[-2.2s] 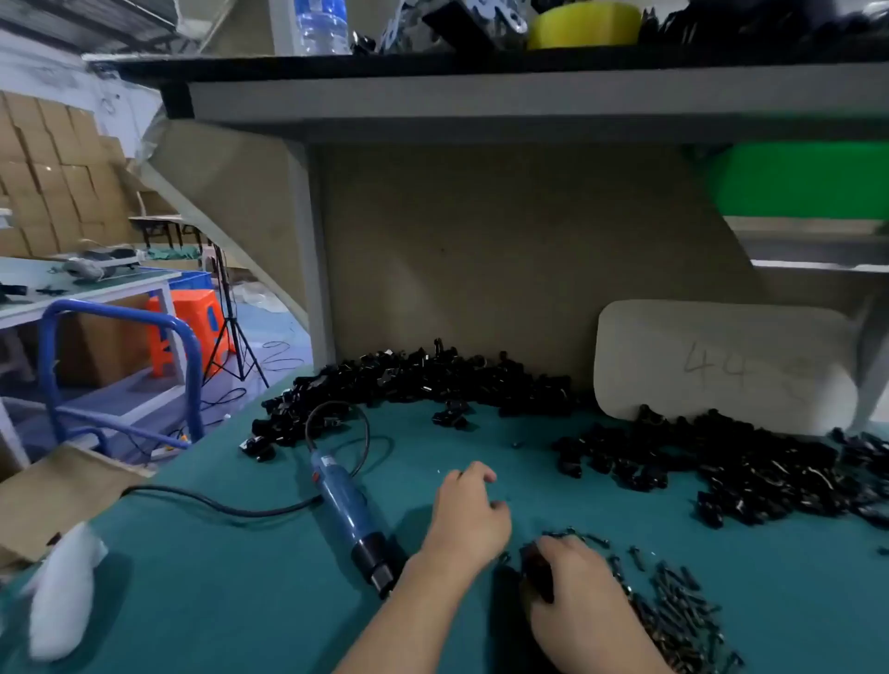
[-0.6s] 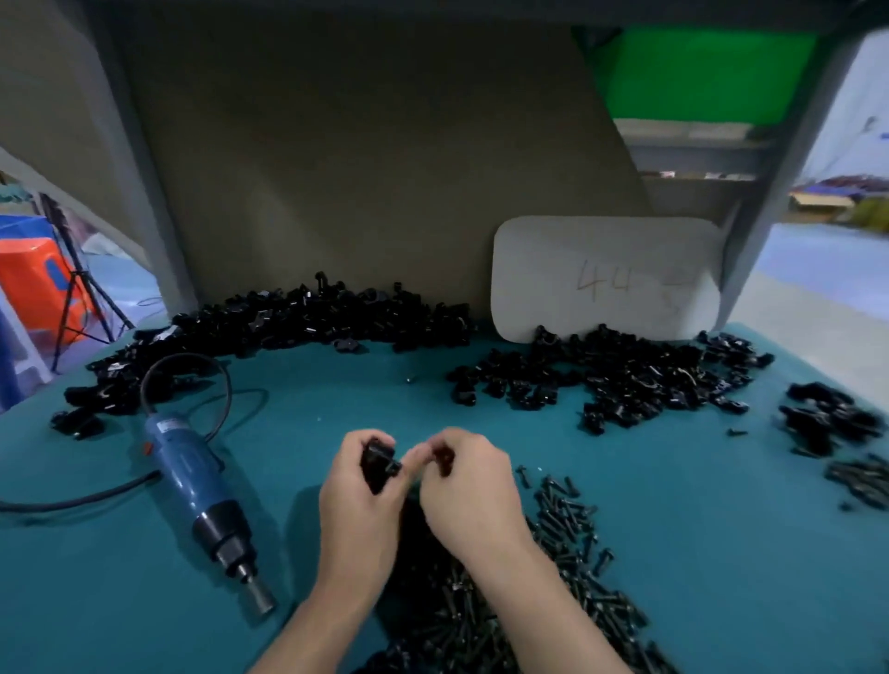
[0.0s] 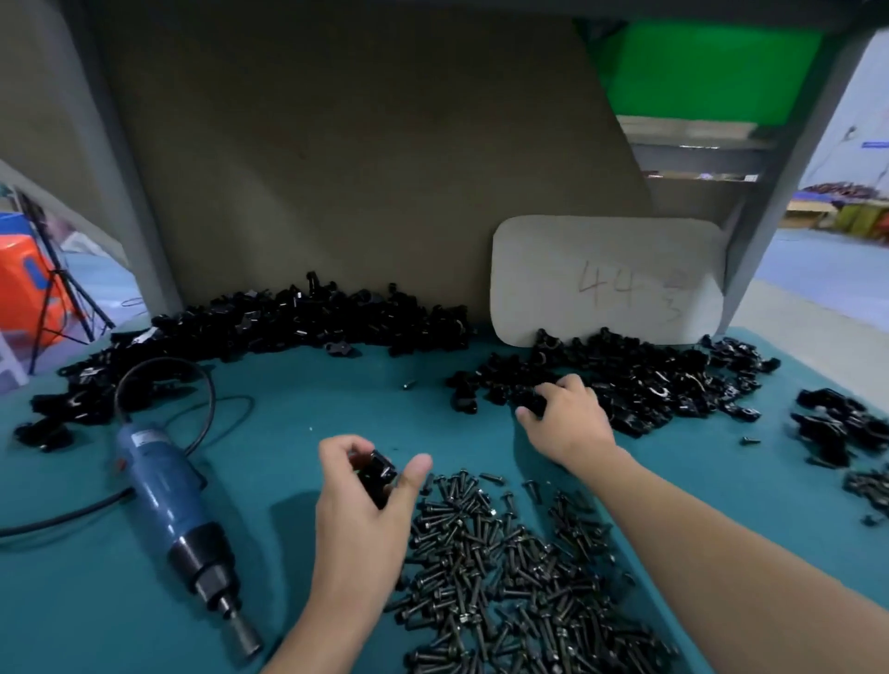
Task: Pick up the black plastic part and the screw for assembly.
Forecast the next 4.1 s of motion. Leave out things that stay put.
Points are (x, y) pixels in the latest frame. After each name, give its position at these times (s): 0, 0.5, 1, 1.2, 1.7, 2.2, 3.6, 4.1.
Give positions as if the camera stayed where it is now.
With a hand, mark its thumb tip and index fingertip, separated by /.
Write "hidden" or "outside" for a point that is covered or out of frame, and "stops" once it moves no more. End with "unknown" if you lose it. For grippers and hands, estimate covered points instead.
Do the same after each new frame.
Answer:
black plastic clamp body: (376, 477) (393, 474) (401, 440) (394, 431) (402, 398) (389, 411) (405, 393) (364, 507)
small black clamp cap: (536, 403) (498, 409) (451, 413) (452, 410) (453, 385) (441, 388) (435, 396) (399, 507)
left hand: (421, 457)/(379, 450) (441, 462)/(422, 435) (452, 434)/(434, 385) (448, 428)/(441, 385) (439, 402)/(432, 345) (448, 409)/(438, 360) (416, 394)/(439, 369) (385, 496)/(391, 478)
right hand: (519, 405)/(538, 391) (510, 404)/(487, 391) (470, 408)/(447, 389) (464, 435)/(443, 393) (467, 401)/(449, 359) (465, 405)/(444, 354) (439, 413)/(433, 359) (475, 588)/(462, 531)

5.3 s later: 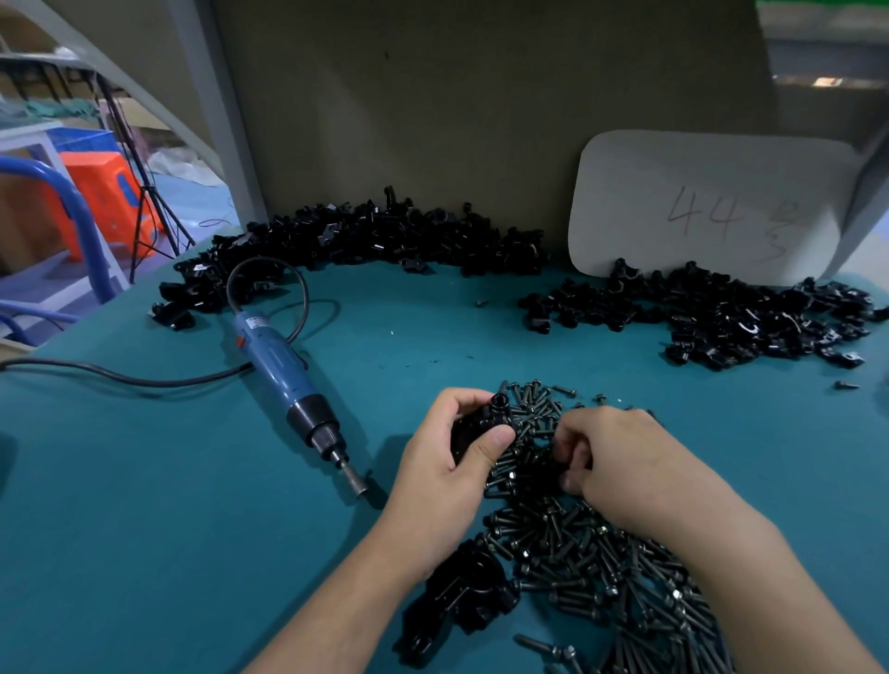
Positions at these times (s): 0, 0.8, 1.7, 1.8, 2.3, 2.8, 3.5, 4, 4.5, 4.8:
dark metal screw: hidden (522, 414) (511, 404) (512, 406) hidden hidden hidden (479, 382) stops
left hand: (509, 424)/(501, 403) (509, 426)/(500, 402) (508, 430)/(500, 407) (507, 428)/(498, 407) (502, 429)/(495, 409) (506, 431)/(497, 407) (500, 415)/(490, 396) (475, 403)/(495, 401) (485, 408)/(504, 399) (490, 413)/(509, 402)
right hand: (563, 473)/(559, 465) (535, 410)/(516, 404) (512, 390)/(533, 438) (515, 387)/(534, 438) (513, 381)/(530, 441) (510, 388)/(532, 438) (546, 484)/(544, 453) (575, 471)/(574, 472) (533, 398)/(522, 390) (528, 413)/(512, 411)

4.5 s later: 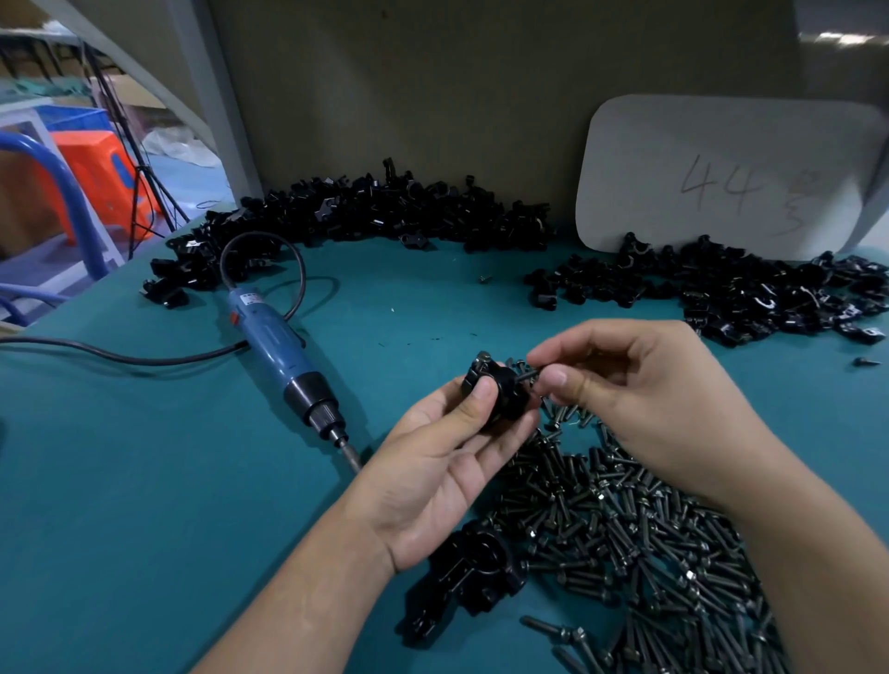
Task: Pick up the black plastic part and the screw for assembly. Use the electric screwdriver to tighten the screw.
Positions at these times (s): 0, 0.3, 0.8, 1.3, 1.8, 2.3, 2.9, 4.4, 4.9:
black plastic clamp body: (486, 385) (489, 388) (488, 389) (494, 393) (494, 392) (456, 351) (117, 359) hidden hidden
small black clamp cap: (510, 396) (516, 399) (511, 403) (521, 407) (521, 405) (484, 363) (133, 343) hidden hidden
dark metal screw: (483, 359) (488, 362) (487, 364) (495, 370) (494, 368) (454, 325) (113, 334) hidden hidden
dark metal screw: (529, 375) (531, 391) hidden hidden hidden (498, 350) (158, 334) hidden hidden
blue electric screwdriver: (289, 366) (289, 366) (289, 366) (289, 366) (289, 366) (289, 366) (252, 328) hidden hidden
left hand: (490, 384)/(509, 376) (495, 389)/(515, 379) (497, 389)/(521, 378) (504, 396)/(528, 383) (503, 395)/(523, 379) (458, 357)/(477, 343) (138, 347)/(127, 339) unknown
right hand: (541, 373)/(530, 364) (535, 389)/(519, 386) (512, 376)/(536, 398) (525, 374)/(548, 416) (523, 364)/(551, 418) (541, 316)/(539, 390) (256, 385)/(281, 316) unknown

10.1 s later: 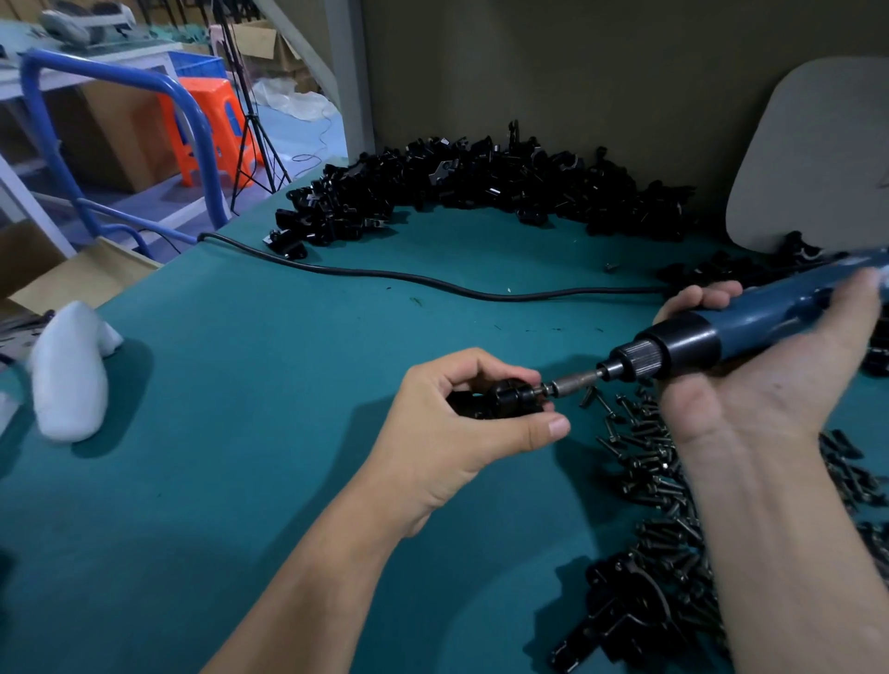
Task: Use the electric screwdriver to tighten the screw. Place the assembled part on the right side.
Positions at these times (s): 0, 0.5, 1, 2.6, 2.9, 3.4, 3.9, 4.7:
black plastic clamp body: hidden hidden hidden hidden (332, 322) (321, 322) (368, 332) outside
small black clamp cap: hidden hidden hidden hidden (365, 334) (355, 332) (393, 338) outside
blue electric screwdriver: hidden hidden hidden hidden (469, 352) (406, 366) (416, 374) (416, 374)

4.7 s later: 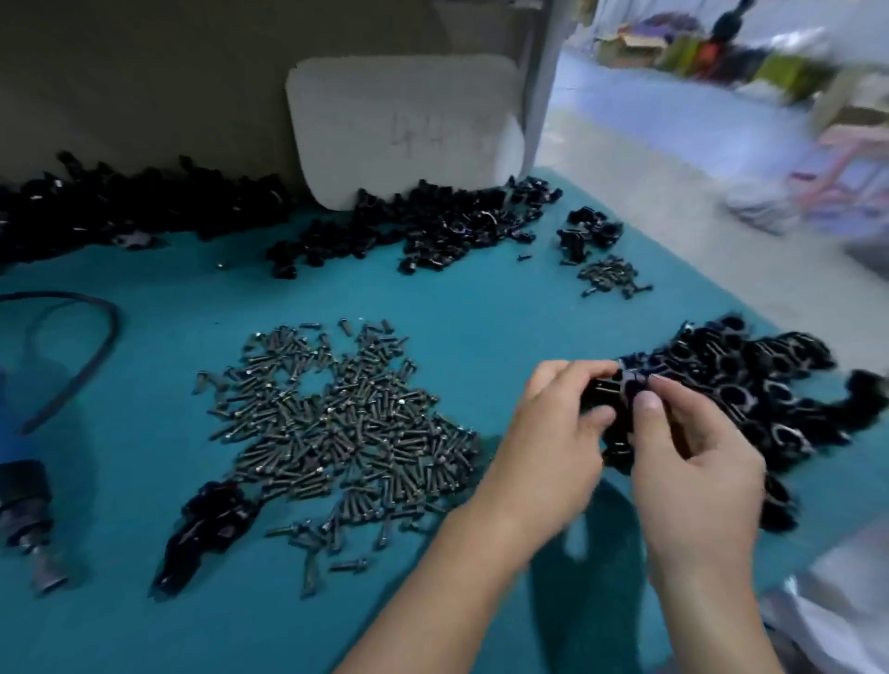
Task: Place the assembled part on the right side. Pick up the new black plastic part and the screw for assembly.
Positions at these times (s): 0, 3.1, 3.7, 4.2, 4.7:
black plastic clamp body: hidden hidden (202, 345) (217, 348) (200, 394)
small black clamp cap: hidden hidden hidden (423, 251) (254, 331)

